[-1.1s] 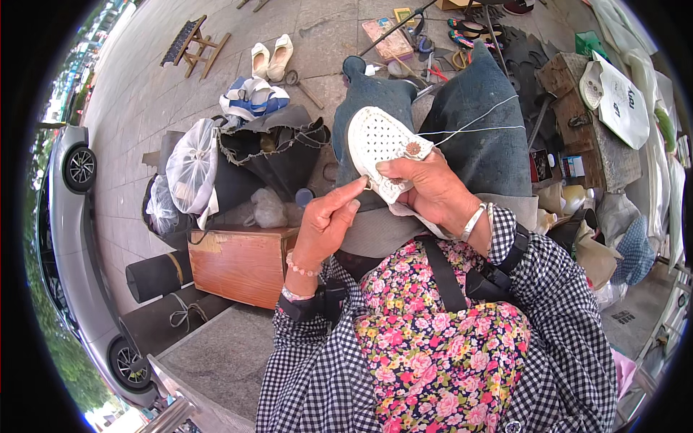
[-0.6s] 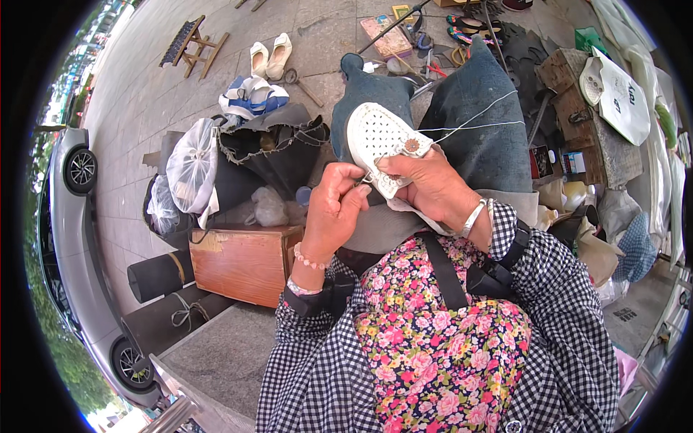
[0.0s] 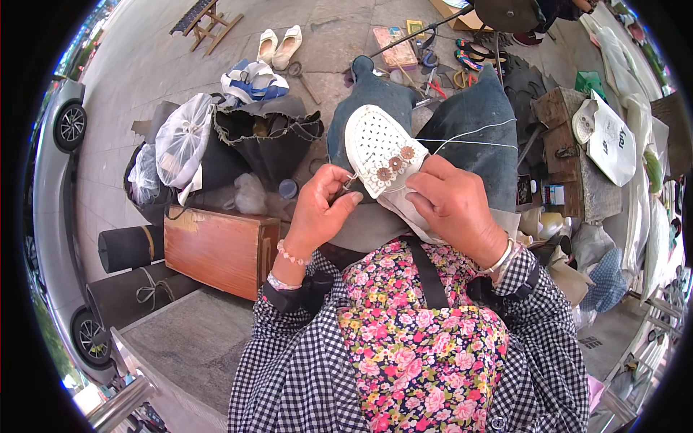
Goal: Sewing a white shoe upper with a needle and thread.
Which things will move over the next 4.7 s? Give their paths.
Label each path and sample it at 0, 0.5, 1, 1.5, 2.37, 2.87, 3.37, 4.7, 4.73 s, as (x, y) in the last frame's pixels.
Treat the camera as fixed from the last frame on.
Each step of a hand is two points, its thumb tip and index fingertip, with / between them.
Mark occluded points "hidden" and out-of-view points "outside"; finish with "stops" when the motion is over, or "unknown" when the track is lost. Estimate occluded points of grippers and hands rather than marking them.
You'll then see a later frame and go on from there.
white perforated loafer: (394, 171) (391, 176) (381, 184) (381, 184) (381, 184) (381, 184) (399, 182) (406, 182) (406, 183)
metal sewing awl: (349, 183) (355, 183) (356, 183) (362, 177) (356, 179) (349, 181) hidden (318, 187) (318, 184)
white thread: (449, 141) (407, 213) (430, 149) (407, 160) (394, 163) (381, 171) hidden (337, 170) (337, 169)
left hand: (356, 195)/(349, 182) (361, 195)/(354, 181) (366, 194)/(358, 181) (362, 190)/(362, 182) (359, 180)/(354, 181) (349, 183)/(337, 188) (351, 205)/(358, 175) (327, 181)/(332, 182) (324, 175)/(330, 175)
right hand: (417, 199)/(419, 189) (420, 225)/(422, 223) (430, 128)/(422, 140) (406, 135)/(402, 135) (395, 157)/(394, 150) (384, 165)/(387, 160) (369, 162)/(360, 156) (380, 160)/(356, 151) (380, 162)/(356, 152)

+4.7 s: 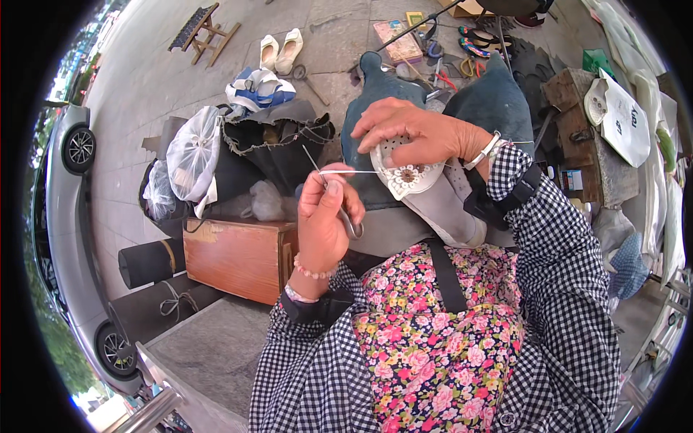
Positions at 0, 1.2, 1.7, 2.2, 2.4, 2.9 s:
metal sewing awl: (330, 189) (313, 217) (318, 240) (311, 225) (329, 194) hidden
white thread: (349, 172) (345, 189) (353, 196) (462, 143) stops
left hand: (336, 180)/(342, 180) (325, 219)/(330, 214) (331, 241)/(327, 232) (335, 222)/(326, 193) (346, 191)/(342, 162) (302, 180)/(298, 188)
right hand: (392, 161)/(366, 153) (406, 154)/(388, 128) (395, 172)/(394, 162) (519, 161)/(519, 160) (560, 163)/(558, 161) (511, 210)/(515, 207)

